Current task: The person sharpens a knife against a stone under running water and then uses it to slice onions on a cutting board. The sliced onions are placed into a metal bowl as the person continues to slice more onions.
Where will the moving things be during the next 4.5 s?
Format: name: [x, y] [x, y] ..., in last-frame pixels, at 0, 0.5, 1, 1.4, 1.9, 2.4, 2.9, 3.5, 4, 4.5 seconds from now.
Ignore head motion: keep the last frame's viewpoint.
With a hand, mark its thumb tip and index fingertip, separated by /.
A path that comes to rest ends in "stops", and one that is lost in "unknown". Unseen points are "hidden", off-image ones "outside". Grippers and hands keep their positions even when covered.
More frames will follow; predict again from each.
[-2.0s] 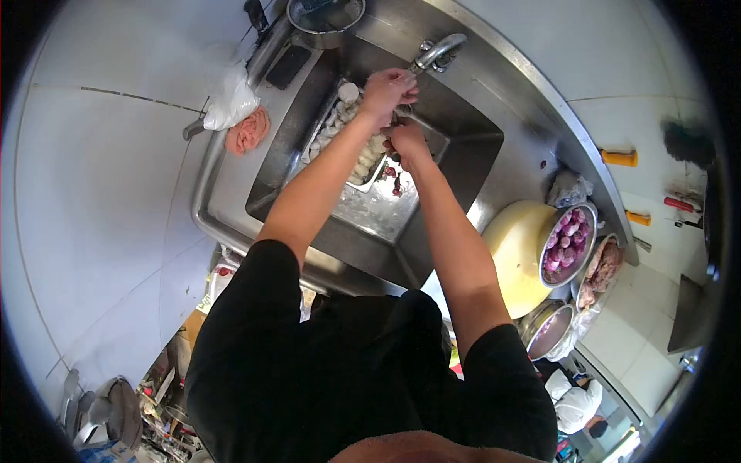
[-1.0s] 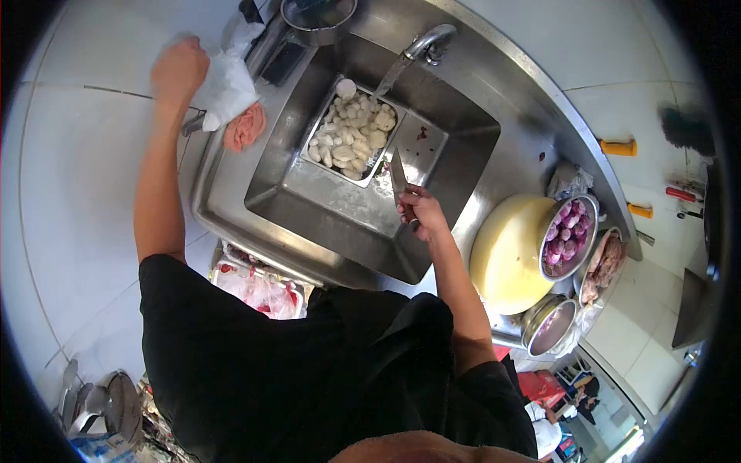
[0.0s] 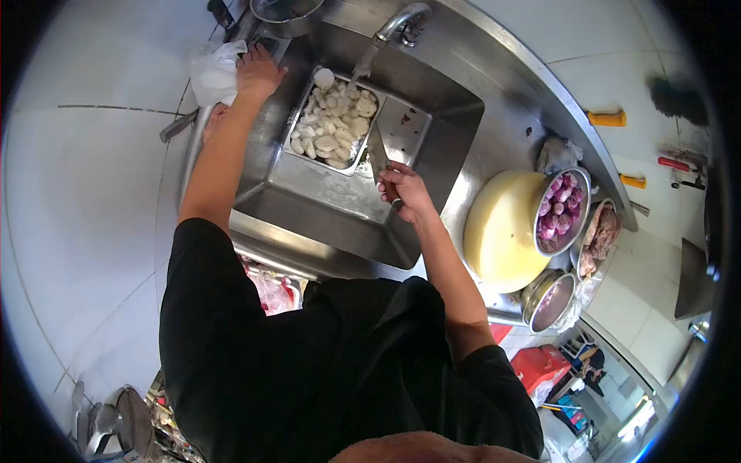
steel cleaver with wooden handle: [377, 155] [378, 152] [390, 175] [413, 168] [369, 90] [468, 158] [462, 223] [435, 247] [479, 214] [432, 251]
dark rectangular sharpening stone: [276, 49] [262, 42] [347, 79] [357, 74] [293, 132] [368, 81] [436, 200] [449, 201] [442, 223] [438, 207]
left hand: [281, 69]/[265, 42] [268, 54]/[262, 38] [339, 58]/[352, 53] [350, 56]/[375, 57] [271, 121]/[296, 115] [337, 53]/[380, 62] [413, 146]/[469, 177] [410, 155]/[474, 184] [409, 162]/[472, 203] [393, 161]/[460, 183]
right hand: [382, 172]/[386, 165] [380, 176]/[384, 167] [388, 196]/[392, 188] [395, 208]/[411, 185] [378, 166]/[373, 138] [454, 227]/[453, 208] [454, 260]/[455, 275] [437, 285]/[437, 299] [462, 253]/[457, 268] [431, 289]/[430, 299]

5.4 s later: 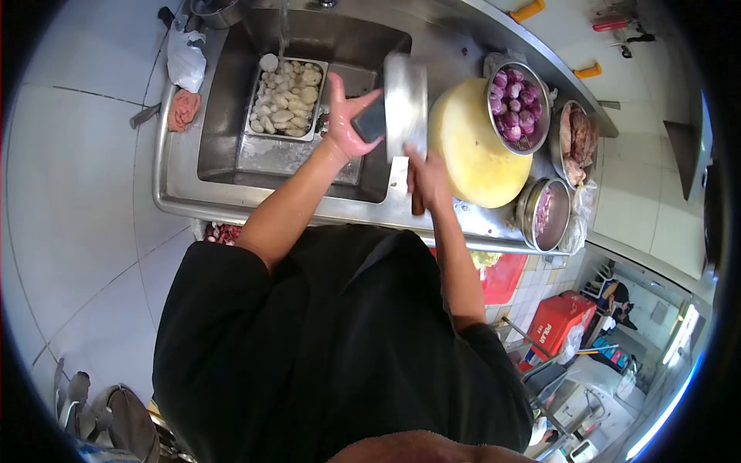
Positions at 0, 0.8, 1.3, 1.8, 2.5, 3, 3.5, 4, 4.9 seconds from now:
steel cleaver with wooden handle: [405, 106] [384, 150] [424, 94] [400, 128] [418, 110] [394, 153] [428, 88] [420, 106] [415, 112]
dark rectangular sharpening stone: [370, 122] [363, 93] [388, 128] [367, 112] [385, 116] [373, 99] [395, 131] [386, 124] [387, 137]
left hand: [322, 75]/[398, 88] [307, 62]/[383, 68] [346, 78]/[415, 101] [323, 65]/[399, 75] [338, 66]/[410, 85] [318, 63]/[391, 72] [357, 79]/[422, 104] [343, 70]/[420, 92] [353, 80]/[421, 107]
right hand: [406, 146]/[411, 167] [393, 186]/[396, 198] [422, 129]/[423, 152] [402, 170]/[405, 182] [411, 151]/[414, 169] [398, 189]/[400, 203] [425, 121]/[423, 146] [410, 147]/[410, 160] [411, 155]/[414, 171]

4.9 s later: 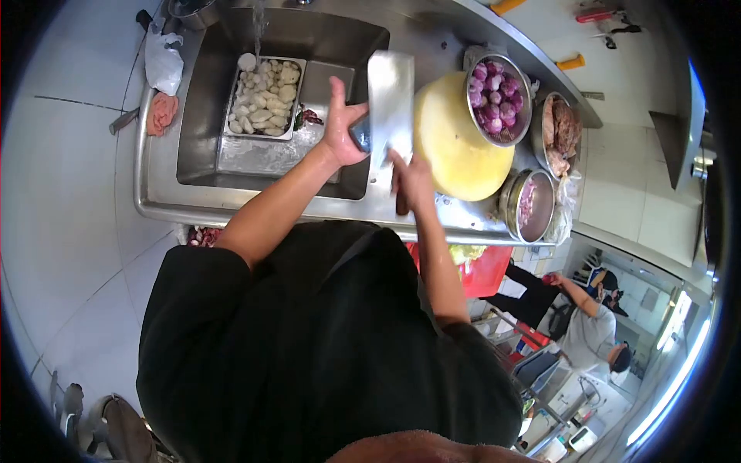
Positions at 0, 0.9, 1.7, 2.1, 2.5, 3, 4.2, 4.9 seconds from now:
steel cleaver with wooden handle: [391, 106] [415, 94] [404, 107] [376, 146] [372, 152] [394, 107] [305, 147] [323, 146]
dark rectangular sharpening stone: [362, 133] [375, 123] [368, 112] [354, 95] [349, 94] [362, 122] [351, 118] [362, 125]
left hand: [327, 77]/[398, 102] [332, 71]/[407, 93] [318, 62]/[396, 84] [300, 62]/[378, 72] [296, 62]/[372, 69] [319, 75]/[391, 92] [295, 85]/[362, 98] [309, 89]/[375, 108]
right hand: [389, 150]/[392, 167] [402, 129]/[398, 146] [396, 157]/[397, 172] [383, 187]/[388, 202] [383, 186]/[387, 200] [396, 148]/[402, 168] [369, 199]/[357, 154] [377, 200]/[369, 158]

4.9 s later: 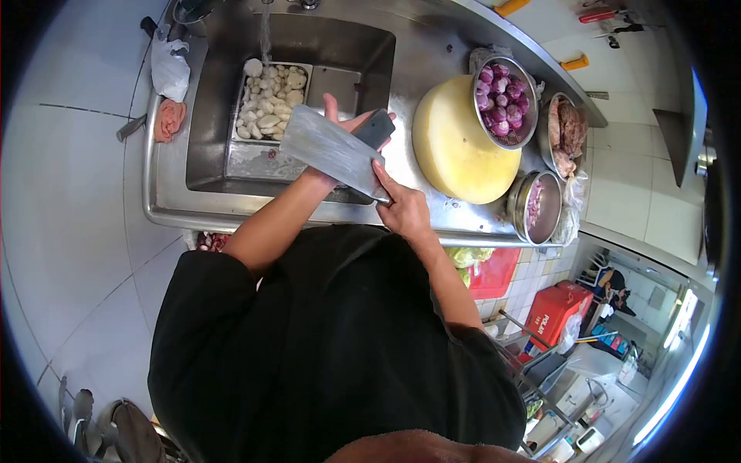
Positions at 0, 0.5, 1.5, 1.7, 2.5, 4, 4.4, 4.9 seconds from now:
steel cleaver with wooden handle: [333, 152] [368, 156] [328, 153] [372, 150] [356, 146] [344, 153] [346, 151] [313, 143]
dark rectangular sharpening stone: [372, 131] [344, 116] [369, 121] [363, 114] [368, 120] [365, 128] [368, 128] [371, 138]
left hand: [318, 96]/[384, 114] [285, 95]/[359, 101] [305, 90]/[378, 102] [294, 93]/[368, 101] [300, 100]/[370, 108] [303, 103]/[371, 115] [307, 106]/[374, 117] [316, 104]/[381, 118]
right hand: [388, 205]/[380, 164] [408, 205]/[404, 167] [381, 204]/[374, 159] [409, 205]/[406, 164] [399, 198]/[393, 158] [395, 202]/[385, 165] [393, 207]/[385, 167] [370, 199]/[362, 160]

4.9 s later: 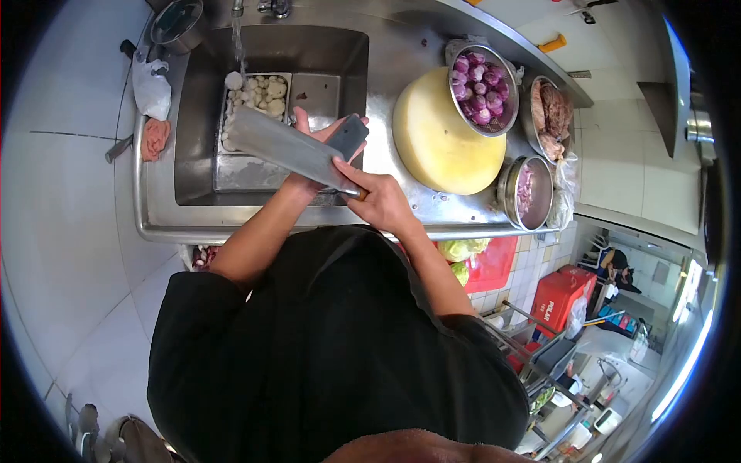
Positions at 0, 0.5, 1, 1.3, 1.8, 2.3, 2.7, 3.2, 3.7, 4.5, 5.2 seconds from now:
steel cleaver with wooden handle: [289, 148] [384, 102] [376, 99] [331, 113] [257, 69] [256, 63] [332, 119] [381, 157] [439, 192] [509, 203] [506, 205]
dark rectangular sharpening stone: [346, 138] [347, 130] [335, 134] [301, 142] [166, 192] stops
left hand: [291, 109]/[356, 117] [297, 90]/[372, 98] [282, 100]/[353, 104] [249, 109]/[321, 103] [171, 192]/[157, 175] [184, 152]/[173, 135] [245, 17]/[253, 22] [256, 4]/[259, 7] [273, 35]/[269, 37] [435, 101]/[410, 87] [460, 154]/[457, 124]
right hand: [351, 198]/[339, 160] [389, 150]/[392, 161] [378, 154]/[384, 163] [354, 158]/[362, 166] [272, 94]/[262, 80] [272, 83]/[267, 82] [344, 157]/[341, 142] [394, 201]/[392, 174] [445, 251]/[446, 230] [503, 243]/[503, 229] [501, 250]/[503, 234]

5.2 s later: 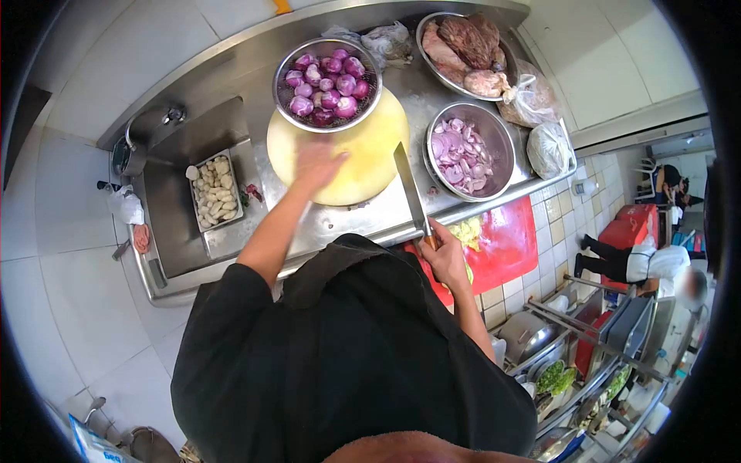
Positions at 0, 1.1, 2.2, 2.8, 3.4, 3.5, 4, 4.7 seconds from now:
steel cleaver with wooden handle: [410, 185] [406, 178] [356, 198] [343, 185] [362, 187] stops
peeled red onion: hidden [329, 160] [332, 185] [334, 179] [339, 182] stops
left hand: [346, 155]/[329, 128] [336, 173]/[326, 150] [331, 194]/[329, 176] [330, 191]/[326, 176] [337, 187]/[338, 176] [337, 184]/[337, 174] [340, 178]/[338, 175] [338, 175]/[337, 175]
right hand: [422, 243]/[426, 221] [419, 225]/[426, 219] [382, 239]/[395, 241] [365, 220]/[376, 219] [384, 223]/[394, 225] stops

